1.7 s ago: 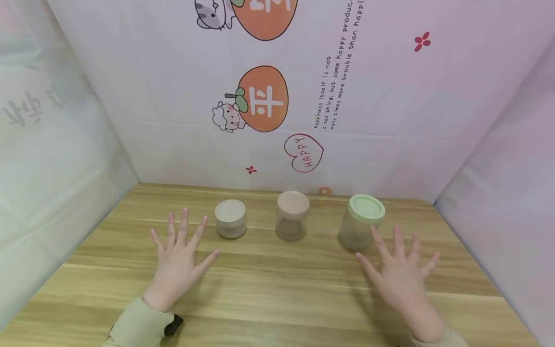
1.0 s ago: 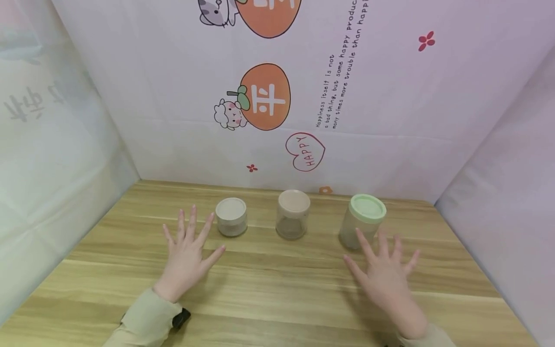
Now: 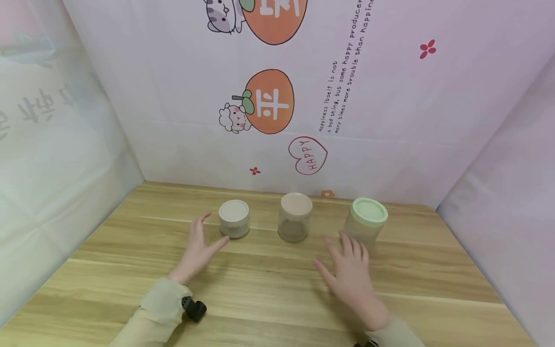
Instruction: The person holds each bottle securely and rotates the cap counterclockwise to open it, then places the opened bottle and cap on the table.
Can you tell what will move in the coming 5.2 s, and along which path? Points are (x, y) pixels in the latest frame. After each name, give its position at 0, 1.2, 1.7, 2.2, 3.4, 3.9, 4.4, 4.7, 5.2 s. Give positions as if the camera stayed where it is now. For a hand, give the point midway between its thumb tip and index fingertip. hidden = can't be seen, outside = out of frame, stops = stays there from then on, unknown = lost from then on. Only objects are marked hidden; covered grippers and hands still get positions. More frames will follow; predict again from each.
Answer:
small clear plastic jar: (235, 227) (235, 227) (235, 227) (236, 227) (238, 244) (242, 249) (247, 249) (248, 250) (251, 253)
off-white screw lid: (233, 212) (233, 212) (233, 212) (234, 212) (237, 229) (246, 237) (257, 245) (259, 248) (262, 252)
left hand: (224, 225) (233, 219) (237, 216) (238, 215) (240, 230) (248, 236) (258, 242) (260, 245) (266, 252)
right hand: (325, 249) (296, 241) (281, 239) (267, 238) (261, 237) (263, 238) (264, 242) stops

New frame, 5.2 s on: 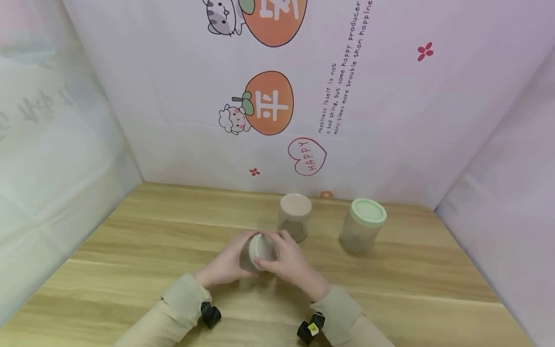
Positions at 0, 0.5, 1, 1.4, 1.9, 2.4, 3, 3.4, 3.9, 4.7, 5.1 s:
right hand: (263, 246) (265, 252) (265, 254) (266, 256) (263, 262) (263, 265) (267, 268) (274, 252) (276, 242) (271, 256) (270, 257)

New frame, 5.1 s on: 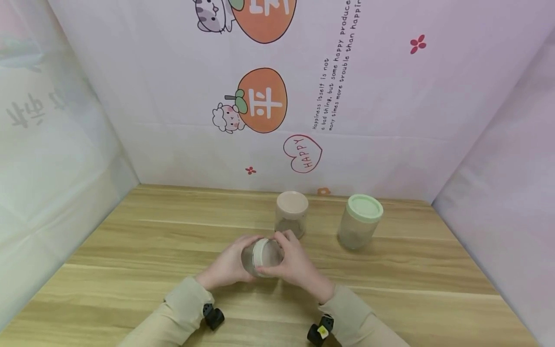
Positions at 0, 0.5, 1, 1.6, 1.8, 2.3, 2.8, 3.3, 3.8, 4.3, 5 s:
right hand: (267, 256) (267, 259) (267, 264) (269, 267) (269, 268) (271, 266) (273, 248) (269, 247) (267, 250) (266, 254) (265, 259)

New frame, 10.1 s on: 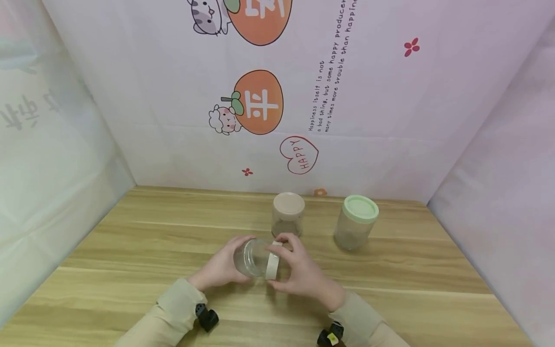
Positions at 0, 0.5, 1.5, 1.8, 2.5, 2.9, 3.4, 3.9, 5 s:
small clear plastic jar: (250, 258) (246, 257) (199, 237) (188, 235) (177, 235) (175, 236) (176, 236) (179, 237) (201, 237)
off-white screw lid: (275, 261) (276, 268) (247, 281) (241, 283) (221, 285) (215, 286) (209, 284) stops
left hand: (259, 258) (252, 258) (206, 238) (195, 236) (183, 235) (181, 236) (182, 237) (185, 237) (206, 238)
right hand: (272, 265) (277, 269) (256, 290) (244, 286) (226, 289) (219, 289) (213, 288) (214, 282) (285, 259)

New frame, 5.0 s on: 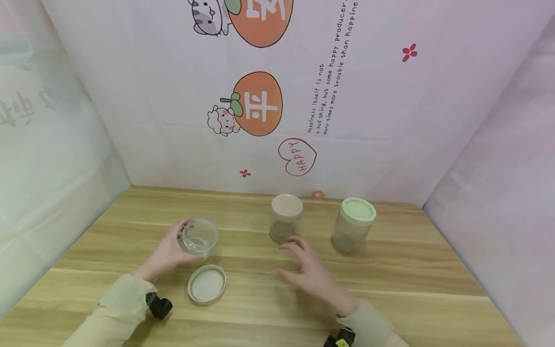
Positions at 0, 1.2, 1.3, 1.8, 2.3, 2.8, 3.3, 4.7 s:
small clear plastic jar: (199, 238) (206, 233) (206, 233) (210, 229) stops
left hand: (204, 239) (210, 232) (210, 232) (214, 229) (214, 223) (217, 212) (217, 216) (224, 245)
right hand: (283, 261) (327, 258) (327, 257) (325, 256) (317, 252) (312, 246) (304, 233) (294, 217)

